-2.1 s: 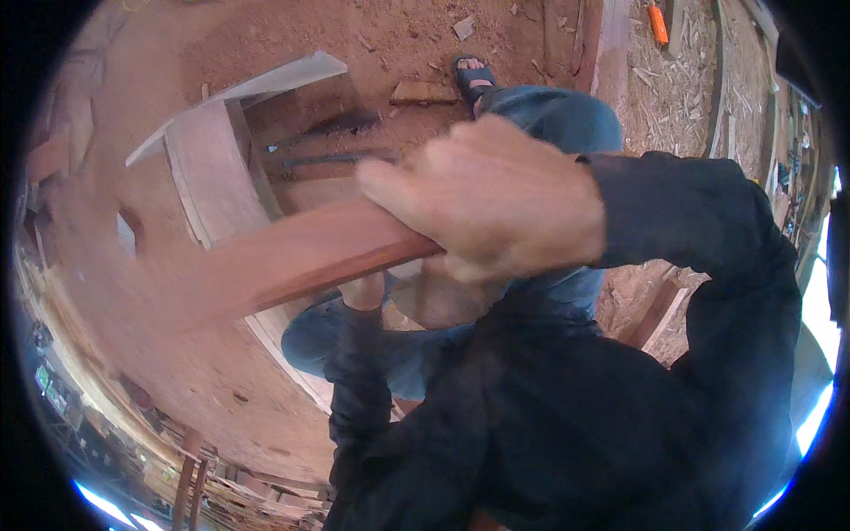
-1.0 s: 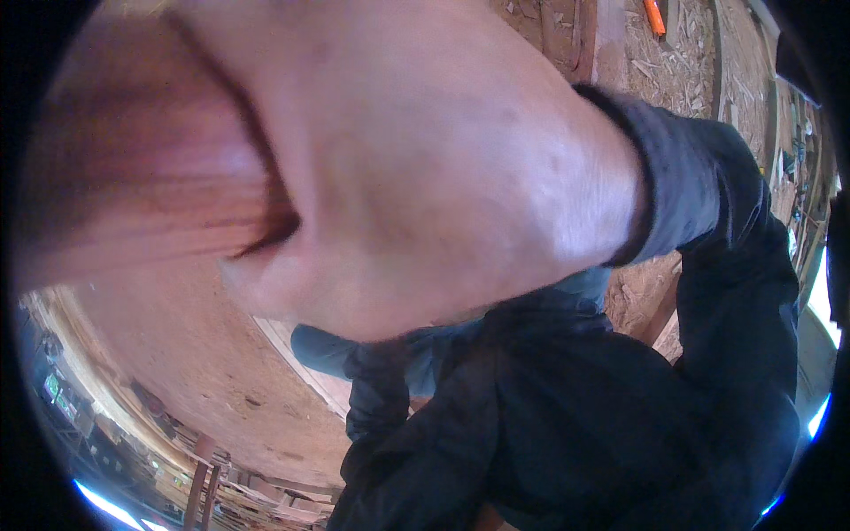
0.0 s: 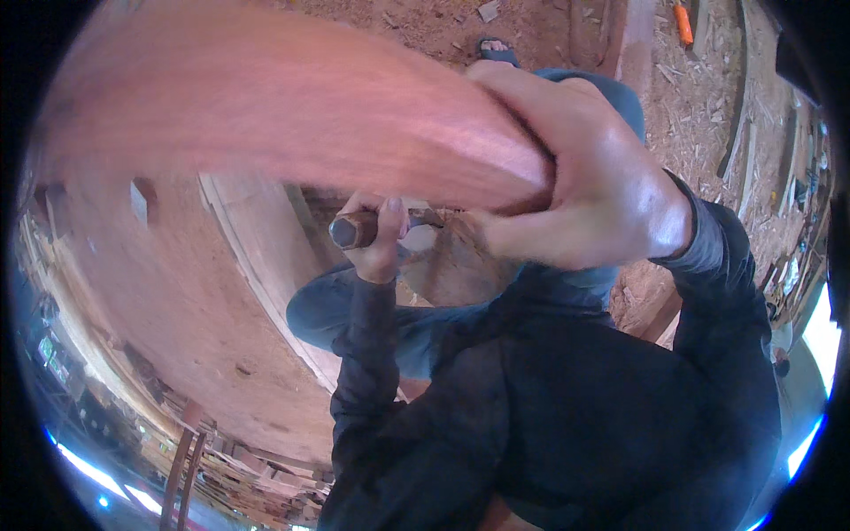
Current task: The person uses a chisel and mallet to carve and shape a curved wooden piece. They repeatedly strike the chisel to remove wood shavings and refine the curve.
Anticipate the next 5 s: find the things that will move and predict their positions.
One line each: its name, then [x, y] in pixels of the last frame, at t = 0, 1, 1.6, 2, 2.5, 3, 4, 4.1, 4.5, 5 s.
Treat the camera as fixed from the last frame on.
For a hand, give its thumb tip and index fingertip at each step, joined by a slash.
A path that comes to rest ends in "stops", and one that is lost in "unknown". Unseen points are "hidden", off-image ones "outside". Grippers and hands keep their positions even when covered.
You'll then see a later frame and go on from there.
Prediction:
reddish wooden mallet stick: [398, 133] [306, 150] [429, 121] [408, 202] [394, 231] [405, 199] [483, 48] [479, 44] [467, 60] [492, 62]
chisel with octagonal wooden handle: [372, 227] hidden [380, 227] hidden hidden hidden [298, 138] [304, 136] [322, 114] [322, 147]
left hand: [386, 205]/[374, 201] [388, 217]/[379, 209] [412, 210]/[406, 219] [395, 218]/[378, 193] [403, 225]/[402, 201] [398, 215]/[392, 197] [298, 94]/[297, 117] [308, 93]/[307, 116] [326, 91]/[319, 104] [340, 109]/[331, 121]
right hand: [490, 217]/[445, 105] [384, 205]/[336, 117] [492, 186]/[477, 118] [478, 207]/[450, 165] [466, 228]/[445, 185] [480, 205]/[459, 156] [502, 141]/[516, 117] [501, 142]/[514, 118] [485, 146]/[503, 126] [505, 158]/[511, 112]

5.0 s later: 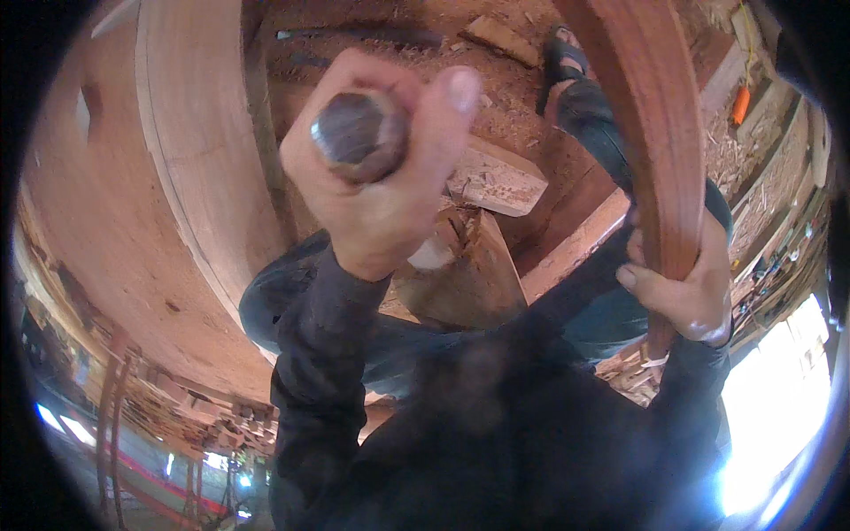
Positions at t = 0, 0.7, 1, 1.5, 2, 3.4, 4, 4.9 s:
reddish wooden mallet stick: [664, 139] [817, 298] [574, 266] [552, 293] [530, 303] [726, 202] [784, 201] [762, 170]
chisel with octagonal wooden handle: [379, 153] [454, 234] [438, 236] [417, 240] hidden [304, 240] [287, 192] [313, 184]
left hand: [441, 91]/[411, 103] [502, 192]/[485, 205] [466, 199]/[457, 205] [451, 216]/[430, 198] [423, 240]/[410, 227] [350, 234]/[268, 196] [313, 145]/[298, 140] [368, 155]/[346, 167]
right hand: [630, 278]/[640, 201] [736, 328]/[817, 220] [629, 297]/[657, 250] [614, 310]/[645, 270] [590, 323]/[614, 277] [677, 300]/[694, 260] [728, 301]/[739, 249] [718, 287]/[724, 234]

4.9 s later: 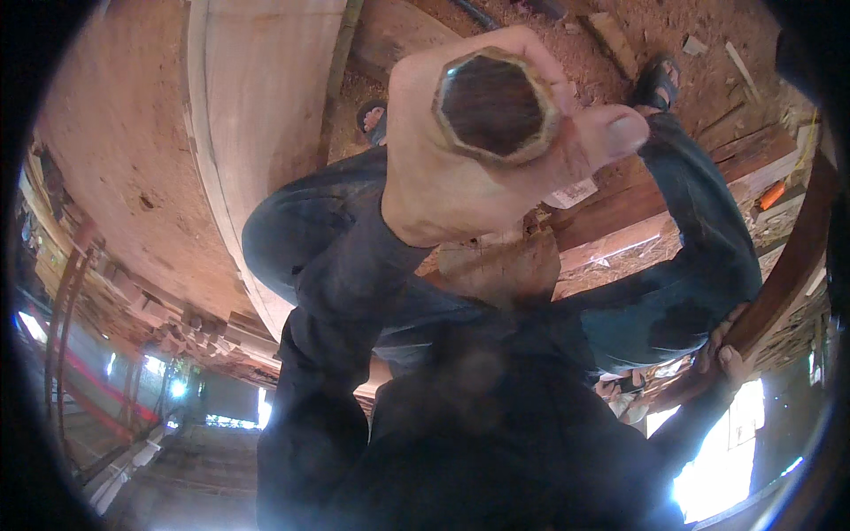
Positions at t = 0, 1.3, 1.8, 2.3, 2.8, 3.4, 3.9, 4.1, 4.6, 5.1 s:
reddish wooden mallet stick: [790, 279] [721, 214] [722, 291] [703, 364] [685, 417] hidden [719, 231] [749, 260] [742, 259] [799, 340]
chisel with octagonal wooden handle: [495, 117] [611, 255] [523, 241] hidden hidden hidden [532, 85] [777, 183] [631, 238] [617, 224]
left hand: [611, 132]/[562, 124] [647, 244]/[602, 235] [566, 213]/[555, 177] [510, 190]/[506, 166] [500, 192]/[501, 171] [499, 187]/[506, 168] outside unknown
right hand: [725, 351]/[741, 309] [690, 319]/[734, 252] [688, 358]/[742, 298] [697, 373]/[722, 352] [674, 406]/[717, 373] [731, 484]/[794, 427] [685, 346]/[709, 285] [706, 338]/[742, 265] [697, 342]/[736, 261] [738, 390]/[819, 320]

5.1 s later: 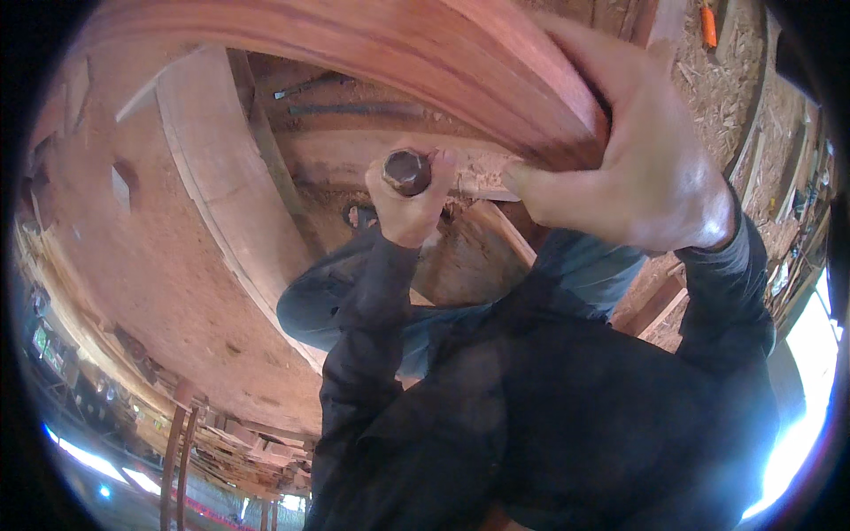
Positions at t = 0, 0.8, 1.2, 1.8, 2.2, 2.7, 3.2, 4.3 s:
reddish wooden mallet stick: [485, 73] [400, 166] [299, 113] [476, 51] [513, 39] outside [355, 13] [429, 78]
chisel with octagonal wooden handle: [414, 179] [402, 200] [380, 208] [370, 181] [366, 186] [344, 167] [388, 193] [318, 183]
left hand: [443, 154]/[436, 165] [413, 171]/[403, 169] [405, 201]/[402, 182] [402, 151]/[393, 164] [410, 154]/[395, 169] [373, 132]/[361, 145] [419, 170]/[409, 177] [331, 150]/[321, 166]
right hand: [522, 186]/[484, 29] [489, 180]/[476, 135] [380, 179]/[355, 111] [477, 134]/[458, 33] [495, 129]/[487, 55] [410, 90]/outside [291, 133]/[290, 30] [483, 197]/[443, 73]

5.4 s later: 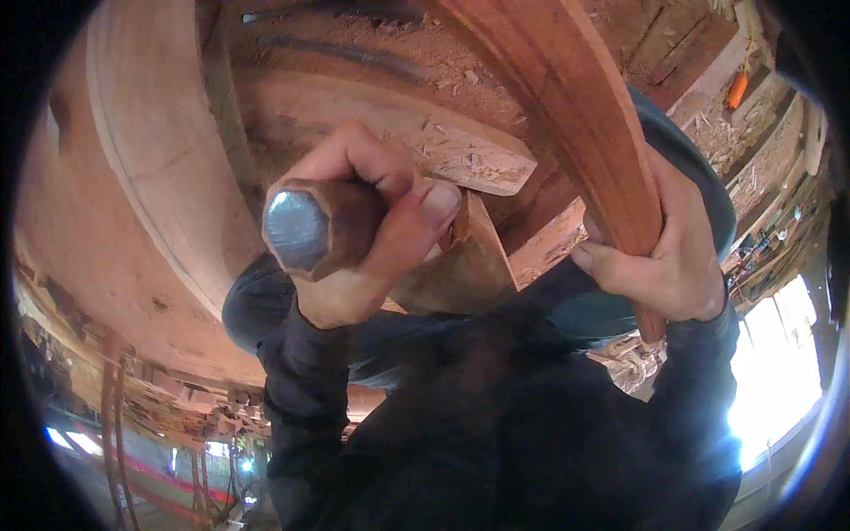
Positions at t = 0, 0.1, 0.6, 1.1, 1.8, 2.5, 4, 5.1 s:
reddish wooden mallet stick: [591, 126] [590, 132] [614, 124] [552, 140] [478, 481] [517, 506] outside [641, 213]
chisel with octagonal wooden handle: [359, 219] [361, 223] [340, 326] [345, 364] [355, 362] [363, 360] hidden [353, 400]
left hand: [441, 206]/[390, 205] [425, 190]/[397, 180] [436, 298]/[356, 228] [463, 355]/[398, 335] [414, 294]/[399, 263] [414, 316]/[379, 280] [419, 287]/[391, 260] [373, 357]/[357, 368]
right hand: [592, 257]/[585, 155] [596, 267]/[590, 160] [610, 268]/[614, 177] [585, 301]/[587, 185] [584, 436]/[588, 459] [591, 446]/[642, 469] outside [626, 345]/[662, 254]

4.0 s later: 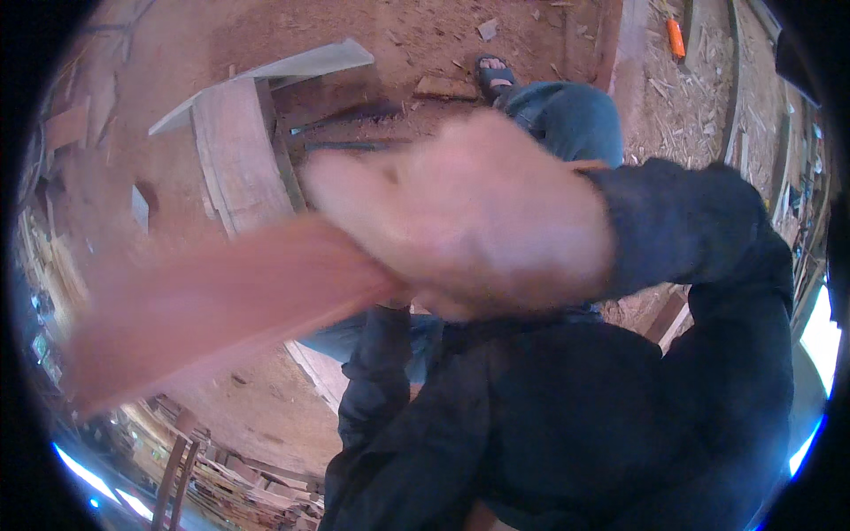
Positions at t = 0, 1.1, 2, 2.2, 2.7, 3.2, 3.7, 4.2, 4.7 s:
reddish wooden mallet stick: [305, 272] [459, 120] [285, 192] [345, 237] [430, 232] [535, 36] [604, 48] [586, 31] [588, 21]
chisel with octagonal wooden handle: hidden [320, 220] hidden hidden hidden [297, 208] [294, 190] [301, 193] [286, 195]
left hand: [417, 264]/[391, 241] [326, 187]/[323, 202] [371, 233]/[360, 220] [398, 237]/[389, 230] [429, 217]/[425, 220] [280, 195]/[295, 209] [293, 163]/[298, 165] [302, 155]/[305, 162] [289, 166]/[302, 182]
right hand: [394, 269]/[373, 220] [515, 201]/[492, 132] [370, 209]/[321, 150] [419, 232]/[389, 190] [492, 218]/[469, 190] [549, 147]/[556, 102] [609, 128]/[609, 98] [607, 117]/[608, 75] [617, 126]/[624, 90]

